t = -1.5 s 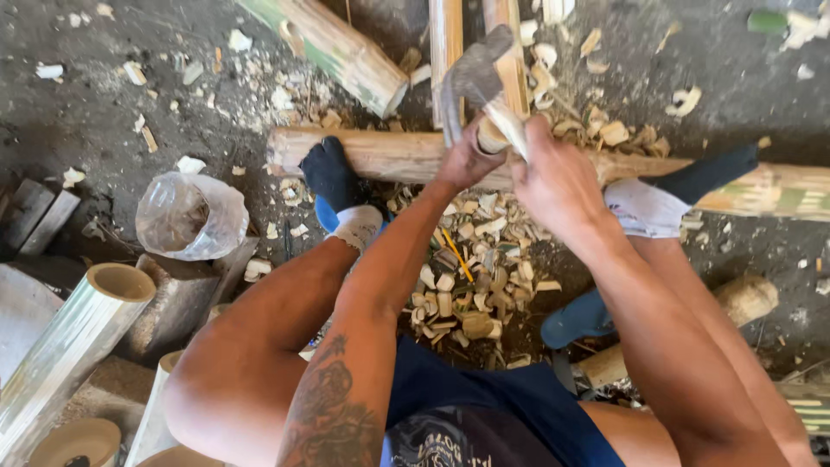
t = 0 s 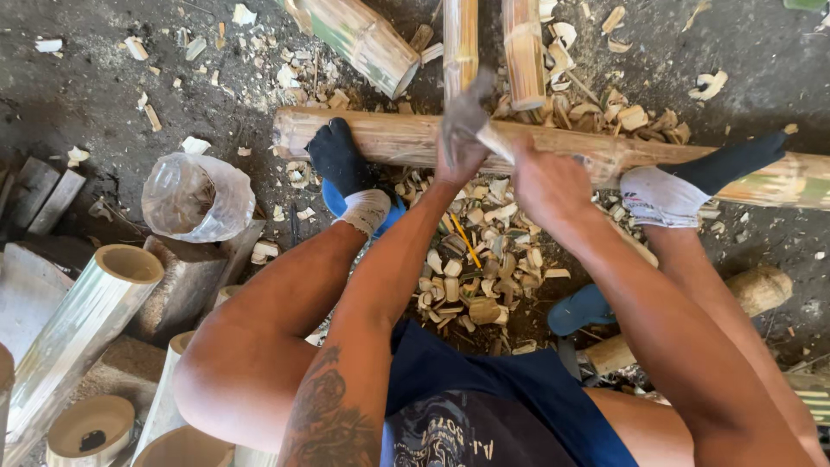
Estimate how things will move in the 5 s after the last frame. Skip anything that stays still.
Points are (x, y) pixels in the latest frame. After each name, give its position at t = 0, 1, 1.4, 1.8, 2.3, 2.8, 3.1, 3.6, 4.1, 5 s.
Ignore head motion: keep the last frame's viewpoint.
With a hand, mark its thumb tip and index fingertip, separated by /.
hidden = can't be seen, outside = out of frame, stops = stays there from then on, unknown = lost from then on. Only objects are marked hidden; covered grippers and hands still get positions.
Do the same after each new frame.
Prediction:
claw hammer with wooden handle: (485, 132) (519, 103) (500, 81) (503, 96) (529, 127) (578, 137) (582, 130) (557, 111) (515, 118) (499, 153)
wooden-handled chisel: hidden (433, 130) (459, 133) (469, 159) (467, 119) (479, 98) (490, 109) (485, 113) (478, 127) (453, 108)
left hand: (498, 132)/(470, 103) (465, 114)/(448, 110) (491, 127)/(466, 116) (500, 149)/(482, 140) (494, 135)/(495, 115) (510, 100)/(496, 72) (520, 110)/(508, 91) (518, 118)/(510, 97) (507, 121)/(498, 100) (494, 156)/(485, 131)
right hand: (527, 164)/(532, 140) (544, 153)/(546, 133) (529, 129)/(534, 112) (551, 159)/(557, 143) (551, 183)/(559, 162) (581, 190)/(581, 179) (585, 183)/(587, 170) (576, 166)/(585, 145) (561, 161)/(563, 146) (537, 187)/(539, 172)

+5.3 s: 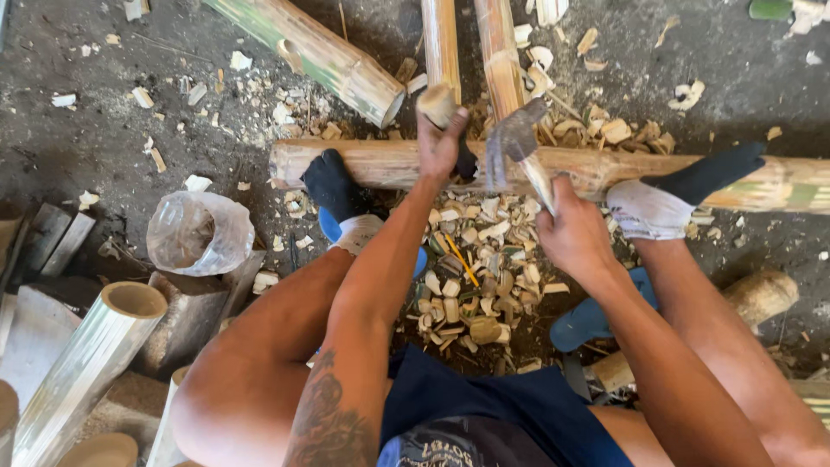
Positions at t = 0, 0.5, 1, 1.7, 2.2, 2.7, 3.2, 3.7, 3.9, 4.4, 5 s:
claw hammer with wooden handle: (529, 158) (529, 103) (503, 154) (535, 213) (558, 250) (547, 255) (514, 235) (522, 242) (500, 221) (524, 228) (510, 261)
wooden-handled chisel: (442, 117) (459, 127) (464, 143) (471, 165) (490, 205) (491, 206) (482, 184) (484, 193) (475, 173) (487, 185) (474, 196)
left hand: (464, 113)/(448, 96) (489, 134)/(482, 123) (502, 164)/(490, 131) (493, 161)/(465, 140) (490, 239)/(529, 226) (490, 246)/(524, 212) (496, 238)/(515, 205) (480, 233)/(504, 200) (488, 230)/(502, 197) (511, 224)/(525, 203) (464, 238)/(505, 224)
right hand: (548, 210)/(554, 191) (545, 161)/(553, 142) (531, 185)/(539, 165) (536, 241)/(541, 230) (545, 262)/(557, 256) (536, 270)/(548, 266) (520, 264)/(534, 255) (517, 266)/(531, 259) (514, 253)/(524, 244) (521, 240)/(528, 232) (513, 279)/(531, 281)

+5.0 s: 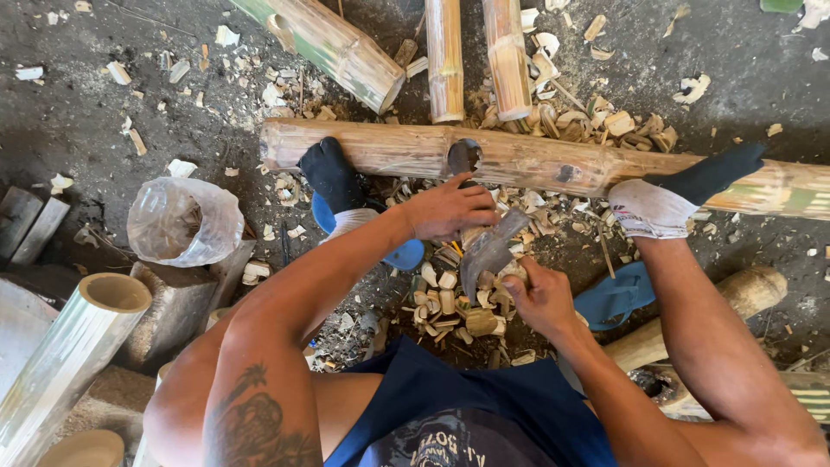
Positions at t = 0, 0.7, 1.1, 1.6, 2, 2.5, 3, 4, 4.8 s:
claw hammer with wooden handle: (501, 259) (489, 233) (498, 191) (570, 239) (529, 241) (530, 273) (485, 201) (498, 226) (548, 186)
wooden-handled chisel: (464, 192) (470, 191) (458, 182) (512, 192) (494, 188) (481, 180) (467, 177) (472, 185) (462, 189)
left hand: (453, 235)/(495, 221) (468, 213)/(492, 185) (455, 202)/(480, 160) (519, 209)/(555, 201) (502, 204)/(535, 197) (475, 197)/(498, 175) (468, 197)/(484, 176) (463, 200)/(489, 177) (462, 205)/(476, 188)
right hand: (503, 279)/(521, 279) (491, 256)/(509, 258) (505, 210)/(506, 213) (564, 252)/(560, 255) (532, 264)/(537, 258) (505, 251)/(518, 250) (492, 225)/(511, 222) (496, 243)/(512, 243) (542, 208)/(540, 202)

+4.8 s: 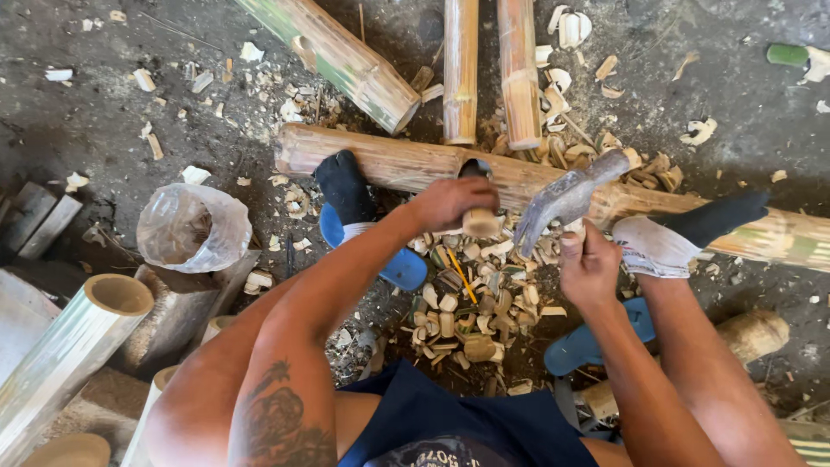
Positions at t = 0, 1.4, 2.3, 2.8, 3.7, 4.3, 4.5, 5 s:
claw hammer with wooden handle: (571, 213) (474, 243) (569, 265) (555, 283) (696, 261) outside outside (823, 212)
wooden-handled chisel: (479, 208) (462, 236) stops
short yellowish bamboo tube: (460, 60) outside (521, 93) (536, 119) (587, 197) (631, 236) (635, 240) (632, 205)
blue flip-flop: (590, 341) (590, 341) (590, 341) (673, 363) (639, 402) (572, 363) stops
left hand: (478, 224)/(494, 209) (447, 137)/(446, 125) (549, 96)/(497, 57) (556, 134)/(486, 69) (615, 162)/(527, 60) (623, 196)/(588, 100) (622, 199)/(597, 108) (599, 198)/(575, 109)
right hand: (564, 235)/(560, 228) (449, 122)/(480, 117) (515, 259)/(534, 230) (556, 290)/(565, 274) (670, 266)/(675, 260) outside outside (700, 266)/(733, 252)

